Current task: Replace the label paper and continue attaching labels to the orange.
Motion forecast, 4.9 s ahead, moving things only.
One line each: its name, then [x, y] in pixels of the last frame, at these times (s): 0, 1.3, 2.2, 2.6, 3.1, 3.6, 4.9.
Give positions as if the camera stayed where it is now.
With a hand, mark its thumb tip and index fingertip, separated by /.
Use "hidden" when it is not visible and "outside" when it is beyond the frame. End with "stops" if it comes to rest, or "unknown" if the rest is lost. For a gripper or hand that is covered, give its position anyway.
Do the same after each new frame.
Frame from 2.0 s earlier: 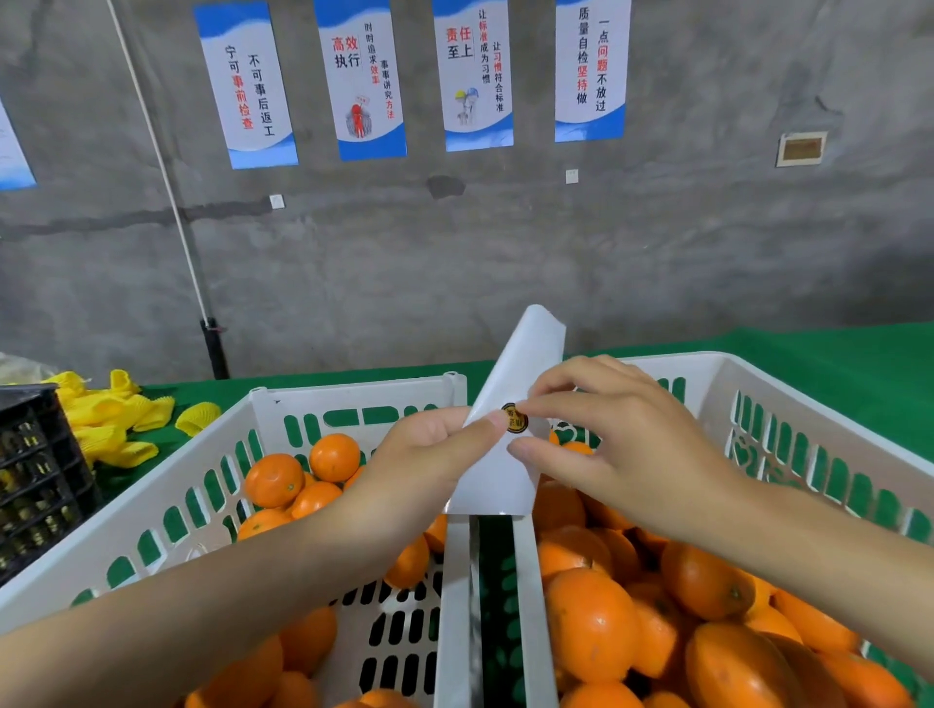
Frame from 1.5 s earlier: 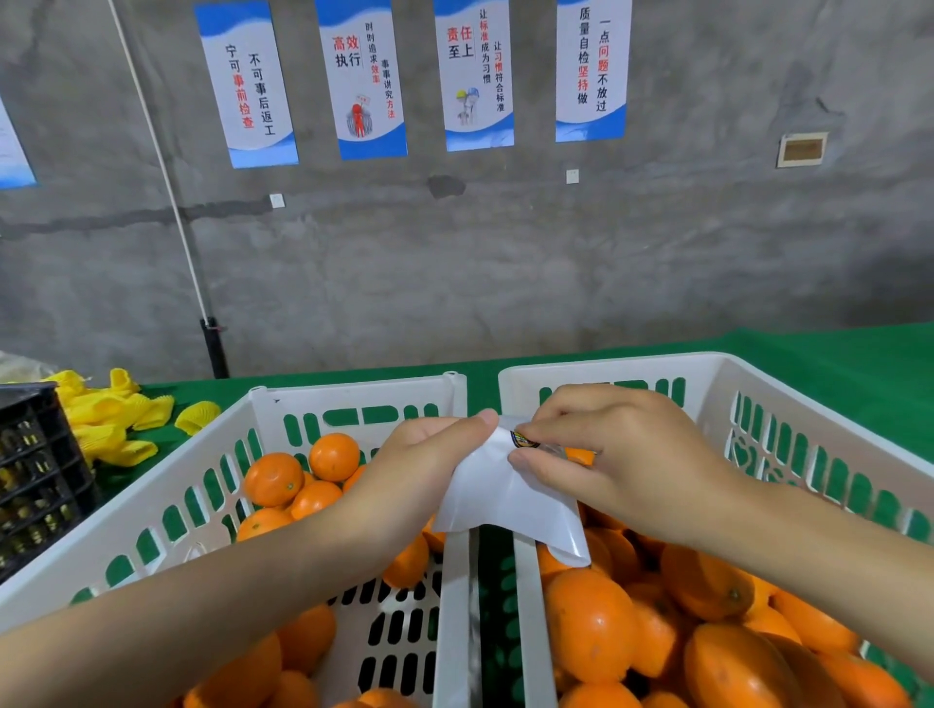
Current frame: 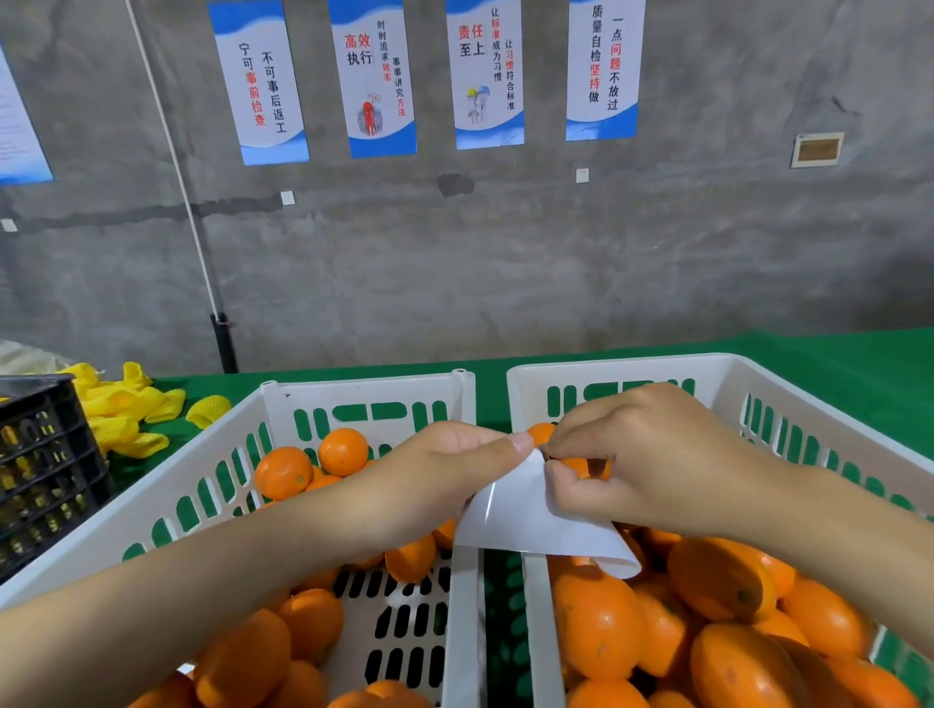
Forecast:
white label backing sheet: [537, 518] [591, 554] [591, 561] [591, 566] [582, 543] [597, 536] [606, 588]
orange: [283, 473] [283, 473] [287, 473] [289, 473] [421, 384] [496, 442] [497, 449]
round gold and black sticker: [544, 453] [539, 390] [526, 445] [525, 452] [549, 438] [552, 418] [520, 439]
left hand: [522, 435]/[550, 473] [560, 500]/[550, 535] [319, 498]/[324, 438] [278, 485]/[288, 446] [458, 399]/[419, 367] [539, 486]/[506, 406] [535, 497]/[527, 403]
right hand: [559, 469]/[579, 496] [552, 382]/[521, 389] [528, 437]/[601, 477] [529, 443]/[595, 484] [549, 426]/[553, 450] [560, 413]/[563, 425] [535, 459]/[507, 453]

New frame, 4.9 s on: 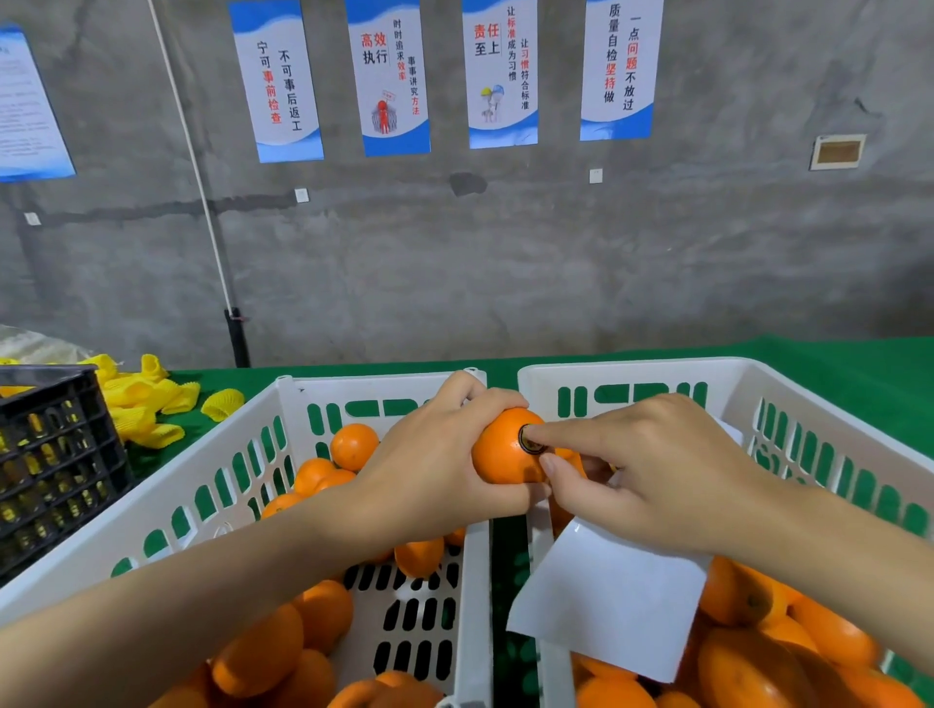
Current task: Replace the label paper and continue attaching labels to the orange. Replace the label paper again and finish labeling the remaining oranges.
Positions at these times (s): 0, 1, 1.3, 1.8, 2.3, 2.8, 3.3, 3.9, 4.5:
white label backing sheet: [616, 587] [599, 465] [558, 450] [555, 452] hidden outside outside outside hidden
orange: [509, 447] hidden hidden [655, 522] stops
round gold and black sticker: [531, 438] hidden hidden [677, 557] stops
left hand: [547, 495]/[539, 402] [574, 438]/[603, 483] [492, 374]/[522, 388] [525, 391]/[561, 401] outside outside outside outside outside
right hand: [548, 457]/[520, 451] [606, 348]/[586, 366] [555, 394]/[548, 364] [581, 455]/[584, 447] outside outside outside outside unknown

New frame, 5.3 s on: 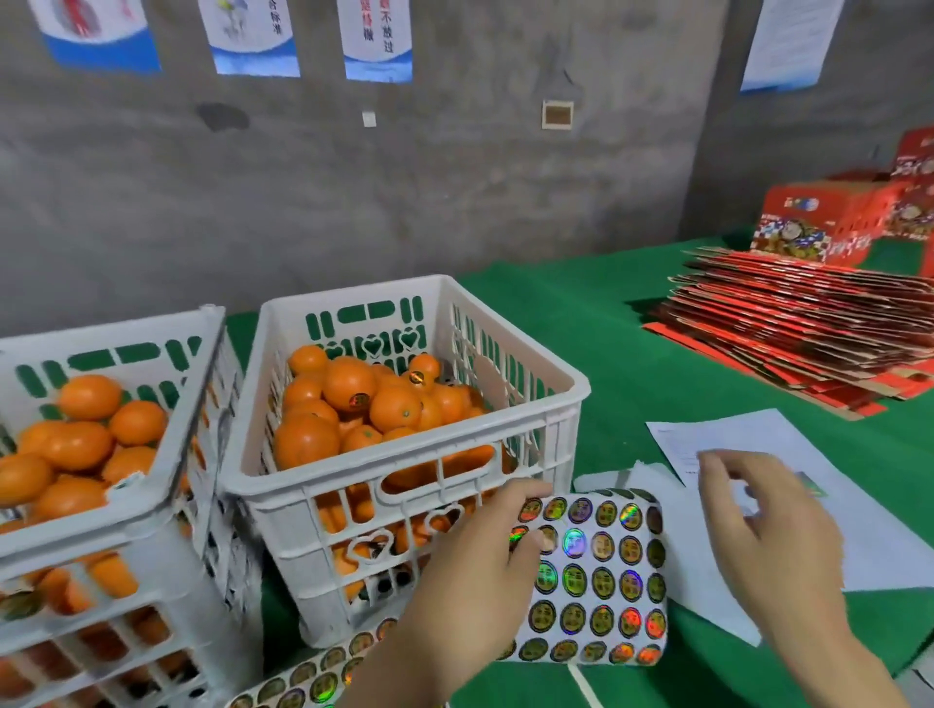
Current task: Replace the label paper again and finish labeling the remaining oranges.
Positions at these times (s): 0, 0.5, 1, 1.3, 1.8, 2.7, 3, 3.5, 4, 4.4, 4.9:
sheet of holographic round labels: [581, 577] [341, 449] [268, 378] [302, 394] [290, 392] [302, 424] [314, 426] [317, 413] [342, 440] stops
round gold and black sticker: hidden hidden hidden [216, 335] [209, 328] [218, 335] [219, 343] [244, 296] [245, 337] [227, 362] [228, 369]
round gold and black sticker: hidden hidden hidden [215, 358] [210, 356] [221, 356] [224, 354] [229, 350] [252, 369] [246, 391] [247, 398]
left hand: [545, 522]/[560, 482] [261, 383]/[286, 342] [211, 309]/[215, 307] [208, 314]/[215, 318] [216, 343]/[234, 341] [207, 344]/[225, 361] [222, 349]/[242, 363] [228, 340]/[231, 373] [127, 327]/[131, 353] [40, 490]/[23, 457] [17, 492]/[8, 464]
right hand: [705, 460]/[694, 467] [288, 310]/[345, 354] [210, 273]/[267, 299] [242, 309]/[284, 334] [236, 304]/[270, 336] [220, 338]/[222, 336] [223, 342]/[224, 350] [256, 288]/[254, 312] [251, 322]/[257, 348] [227, 344]/[218, 333] [225, 353]/[214, 327]

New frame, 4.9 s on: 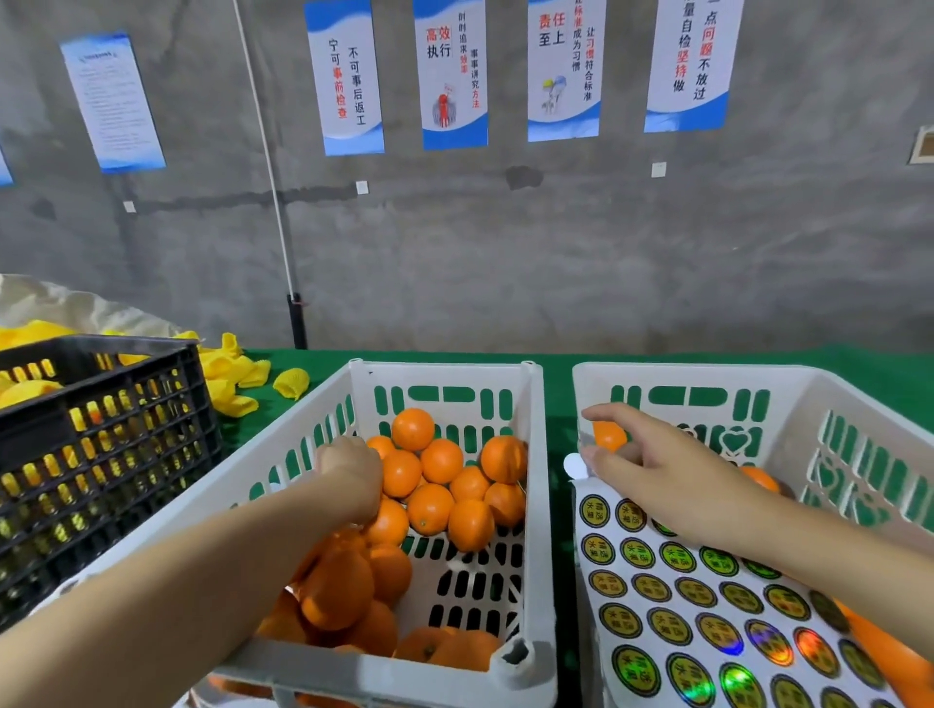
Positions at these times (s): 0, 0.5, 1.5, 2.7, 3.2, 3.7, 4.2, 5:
sheet of holographic round labels: [700, 606] [698, 588] [692, 541] [705, 502] [671, 502] [637, 491] [632, 498] [627, 507]
orange: hidden [509, 376] [555, 430] hidden hidden hidden hidden hidden
round gold and black sticker: [576, 466] [598, 429] [578, 422] hidden hidden hidden hidden hidden
round gold and black sticker: [594, 511] [603, 480] hidden [657, 406] [591, 422] [586, 413] [589, 418] [574, 413]
left hand: [354, 500]/[354, 471] [527, 382]/[498, 380] [580, 464]/[559, 421] [593, 438]/[619, 432] [600, 434]/[606, 466] [568, 426]/[570, 448] [566, 426]/[590, 443] [563, 421]/[564, 447]
right hand: [580, 447]/[567, 408] [613, 414]/[619, 451] [584, 433]/[594, 450] [690, 306]/[729, 389] [628, 358]/[625, 374] [585, 427]/[580, 391] [584, 427]/[588, 409] [594, 410]/[580, 410]

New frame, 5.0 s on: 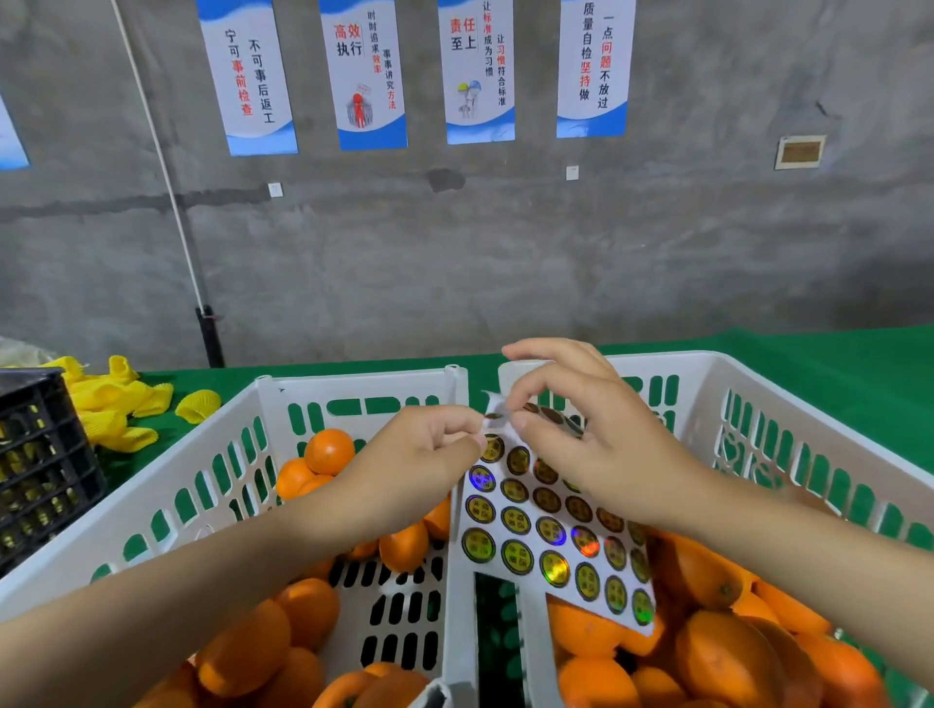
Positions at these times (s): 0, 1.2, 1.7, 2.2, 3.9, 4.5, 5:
sheet of holographic round labels: [555, 511] [616, 589] [614, 592] [612, 586] [595, 547] [609, 552] [572, 520]
orange: [317, 489] [317, 489] [317, 489] [316, 498] [471, 414] [480, 429] hidden
round gold and black sticker: [495, 418] [487, 401] [482, 402] [484, 396] [507, 413] [520, 437] hidden
left hand: [486, 427]/[490, 454] [337, 504]/[336, 433] [335, 557]/[346, 503] [335, 514]/[343, 518] [492, 449]/[497, 444] [497, 465]/[509, 458] [510, 471]/[535, 437]
right hand: [515, 412]/[501, 414] [517, 404]/[484, 395] [511, 413]/[480, 395] [512, 408]/[482, 391] [526, 404]/[505, 413] [506, 413]/[519, 415] [559, 335]/[544, 363]

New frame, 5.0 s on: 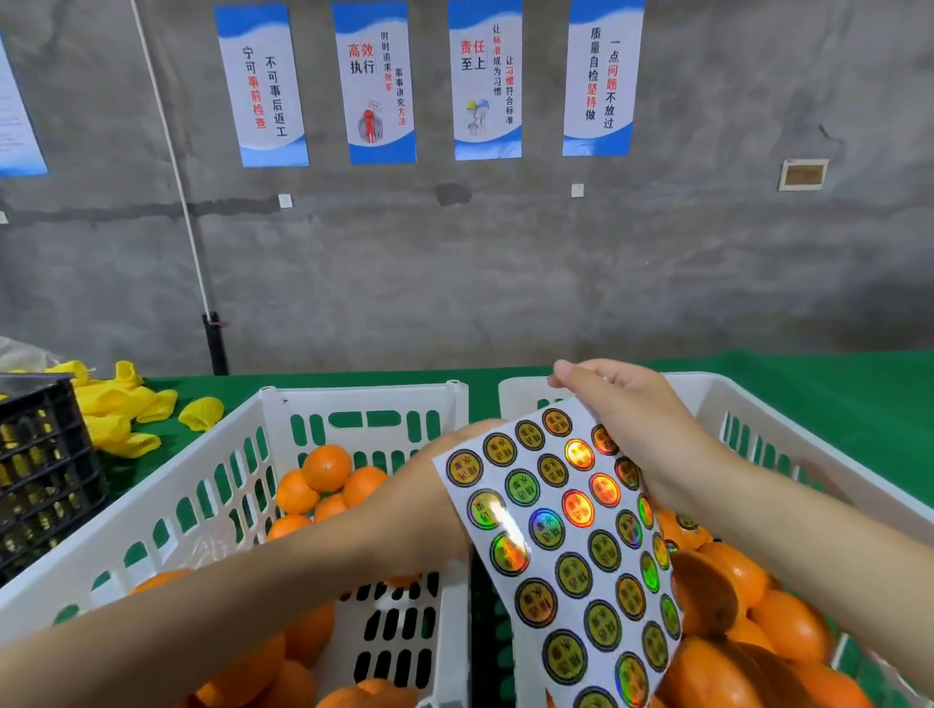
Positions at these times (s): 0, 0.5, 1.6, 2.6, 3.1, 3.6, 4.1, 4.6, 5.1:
sheet of holographic round labels: [566, 540] [580, 571] [545, 544] [552, 561] [550, 555] [552, 550] [539, 516] [552, 533] [558, 544]
left hand: [507, 489]/[532, 456] [538, 489]/[553, 494] [488, 461]/[512, 479] [494, 455]/[513, 473] [490, 450]/[517, 467] [489, 453]/[510, 466] [477, 467]/[507, 433] [492, 435]/[508, 437] [493, 445]/[509, 405]
right hand: [557, 357]/[542, 384] [523, 390]/[520, 409] [502, 454]/[484, 437] [514, 460]/[514, 479] [505, 468]/[504, 478] [510, 458]/[512, 483] [539, 382]/[531, 376] [524, 422]/[516, 429] [520, 432]/[506, 412]

